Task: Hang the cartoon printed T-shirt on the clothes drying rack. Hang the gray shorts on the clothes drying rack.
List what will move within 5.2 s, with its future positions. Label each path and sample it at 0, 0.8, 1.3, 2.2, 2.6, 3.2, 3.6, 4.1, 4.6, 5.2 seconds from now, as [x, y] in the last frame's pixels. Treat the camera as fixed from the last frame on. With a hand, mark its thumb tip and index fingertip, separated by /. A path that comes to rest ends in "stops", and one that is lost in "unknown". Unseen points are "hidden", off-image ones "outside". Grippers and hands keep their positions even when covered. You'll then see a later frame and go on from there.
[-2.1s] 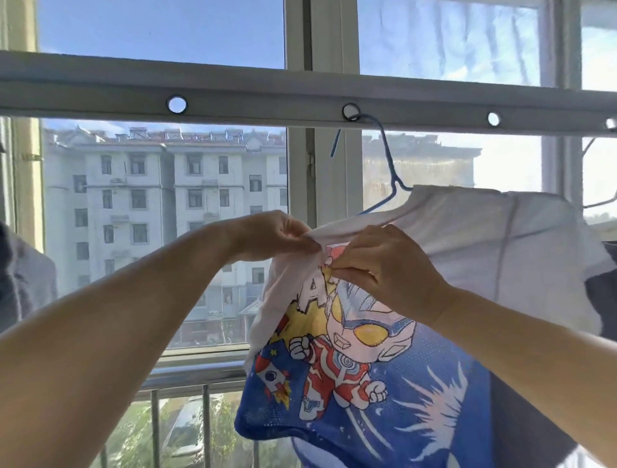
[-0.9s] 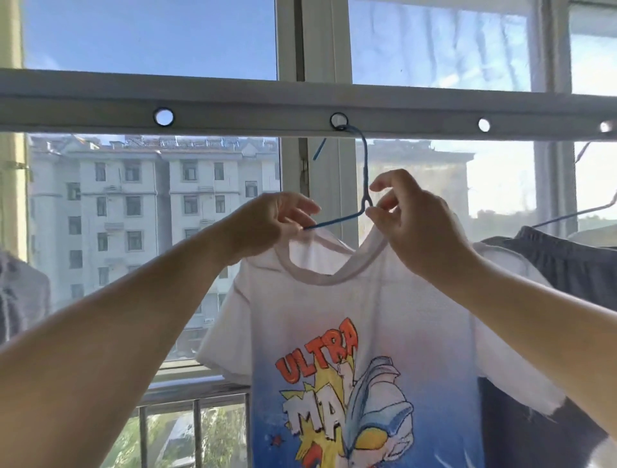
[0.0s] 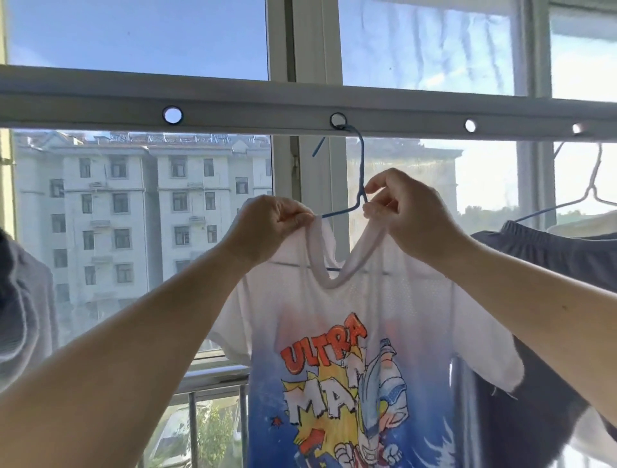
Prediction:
cartoon printed T-shirt: [352, 352] [361, 356] [368, 354] [356, 344] [366, 318] [495, 324] [480, 336] outside stops
gray shorts: [24, 309] [24, 309] [24, 309] [24, 309] [24, 309] [24, 309] [24, 309] [24, 309] [24, 309] outside
blue wire hanger: [362, 195] [345, 195] [345, 195] [361, 178] [425, 153] [501, 169] [473, 195] [493, 189] hidden hidden
left hand: [310, 214]/[314, 211] [301, 215]/[305, 212] [285, 223]/[290, 222] [333, 212]/[324, 166] [377, 174]/[362, 120] [427, 206]/[417, 160] [414, 211]/[401, 174] [341, 236]/[329, 193] [86, 264]/[81, 214] outside
right hand: [365, 200]/[364, 190] [431, 194]/[425, 206] [412, 219]/[407, 221] [379, 198]/[370, 209] [437, 177]/[423, 185] [508, 192]/[492, 205] [473, 214]/[482, 192] [337, 225]/[338, 204] [99, 246]/[96, 212] outside

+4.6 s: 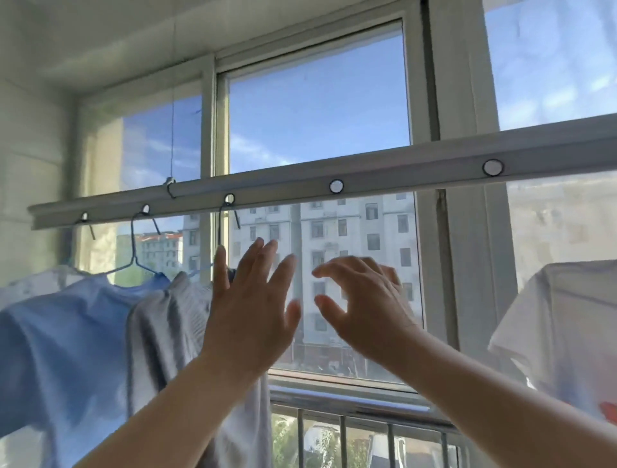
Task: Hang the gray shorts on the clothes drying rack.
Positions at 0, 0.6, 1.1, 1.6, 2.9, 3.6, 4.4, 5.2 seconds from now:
gray shorts: [178, 357] [198, 390] [197, 353] [235, 423] outside outside outside outside
blue wire hanger: [220, 241] [210, 259] [210, 248] [260, 303] outside outside outside outside
left hand: [299, 301]/[293, 264] [185, 263]/[201, 254] [200, 261]/[212, 248] [240, 334]/[254, 307] outside outside outside outside
right hand: [309, 290]/[305, 264] [194, 253]/[201, 275] [211, 260]/[210, 239] [293, 329]/[276, 311] outside outside outside outside

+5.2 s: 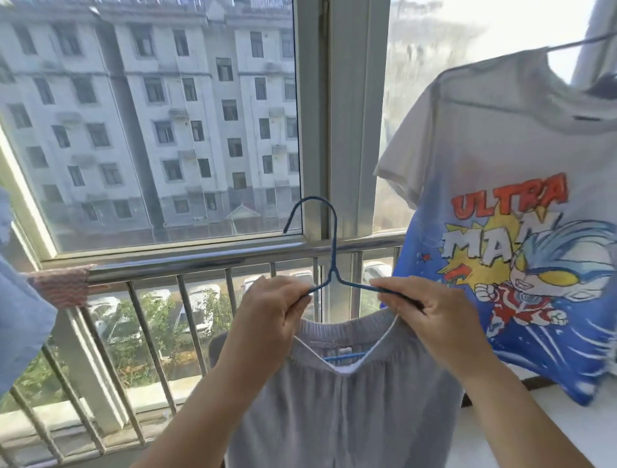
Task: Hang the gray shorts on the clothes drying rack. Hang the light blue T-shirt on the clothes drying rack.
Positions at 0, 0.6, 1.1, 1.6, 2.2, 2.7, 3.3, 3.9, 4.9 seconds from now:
gray shorts: [342, 405] [402, 291] [460, 193] [447, 194] [521, 146] stops
light blue Pikachu T-shirt: [21, 318] [21, 318] [21, 318] [21, 318] [21, 318] [21, 318] outside [11, 310] [181, 362]
blue wire hanger: [334, 272] [418, 133] outside [441, 5] outside stops
blue wire hanger: outside outside outside outside outside outside outside outside [126, 247]
left hand: [310, 298]/[316, 284] [379, 199]/[366, 138] [433, 49]/outside [408, 78]/[389, 30] [189, 86]/[168, 46] outside outside outside outside
right hand: [380, 297]/[369, 279] [471, 174]/[475, 149] [557, 12]/outside [482, 51]/[475, 41] [202, 97]/[191, 86] outside outside outside [101, 261]/[127, 267]

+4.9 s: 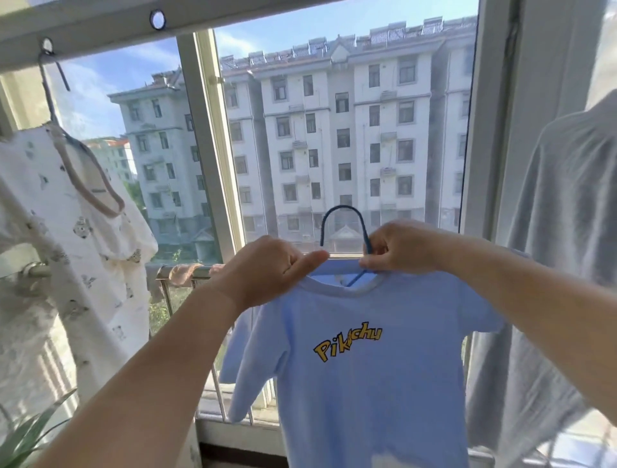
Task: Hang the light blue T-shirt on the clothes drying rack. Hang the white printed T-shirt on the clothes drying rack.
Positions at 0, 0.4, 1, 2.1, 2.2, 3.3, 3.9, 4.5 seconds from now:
light blue Pikachu T-shirt: [371, 362] [357, 399] [435, 396] [523, 304] [520, 281] [490, 242] [490, 242] hidden
blue wire hanger: [369, 253] [389, 272] [507, 245] [597, 110] [604, 72] [541, 28] [541, 28] hidden
left hand: [327, 254]/[276, 276] [350, 267]/[344, 288] [391, 282]/[385, 277] [489, 171]/[485, 113] [509, 157]/[502, 83] [459, 137]/[446, 64] [314, 129]/[306, 63] outside
right hand: [357, 262]/[376, 269] [366, 277]/[377, 292] [483, 242]/[479, 262] [562, 107]/[560, 136] [568, 65]/[571, 101] [514, 51]/[534, 13] [315, 112]/[313, 84] [57, 137]/[58, 131]

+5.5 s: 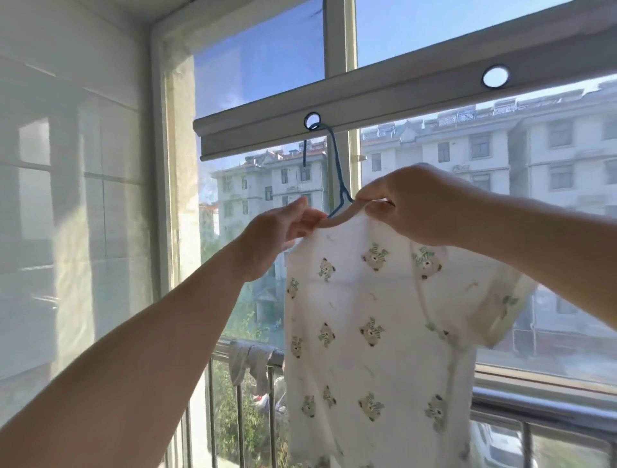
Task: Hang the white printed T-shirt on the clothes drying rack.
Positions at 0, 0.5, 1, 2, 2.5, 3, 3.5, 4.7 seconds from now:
white bear-print T-shirt: [381, 338] [399, 332] [393, 333] [399, 343] [416, 342] [409, 357] [369, 345] [399, 340]
blue wire hanger: [343, 191] [343, 191] [343, 191] [343, 191] [343, 191] [319, 196] [297, 189] [334, 126]
left hand: [307, 201]/[330, 221] [335, 217]/[350, 240] [293, 181]/[280, 211] [304, 251]/[306, 241] [314, 237]/[326, 238] [310, 238]/[329, 214] [307, 205]/[314, 202] [330, 173]/[331, 166]
right hand: [365, 198]/[346, 198] [390, 189]/[363, 192] [393, 188]/[369, 183] [374, 196]/[354, 185] [402, 204]/[405, 210] [382, 235]/[389, 211] [429, 257]/[433, 241] [420, 175]/[409, 173]

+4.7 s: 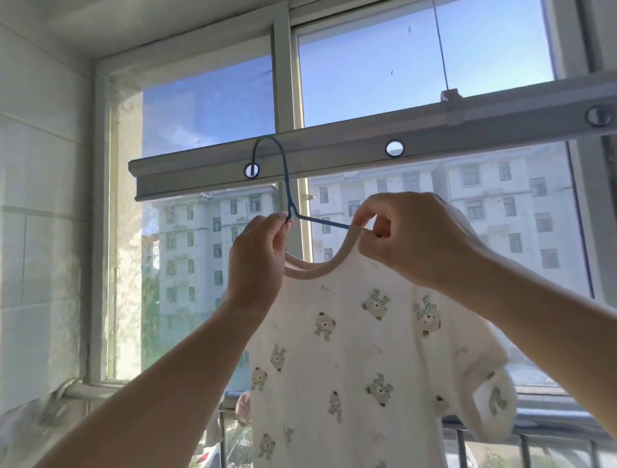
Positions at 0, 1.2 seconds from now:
white bear-print T-shirt: [347, 362] outside
blue wire hanger: [292, 209] outside
left hand: [285, 221]/[286, 214] [599, 198]/[597, 183]
right hand: [355, 228]/[348, 225] outside

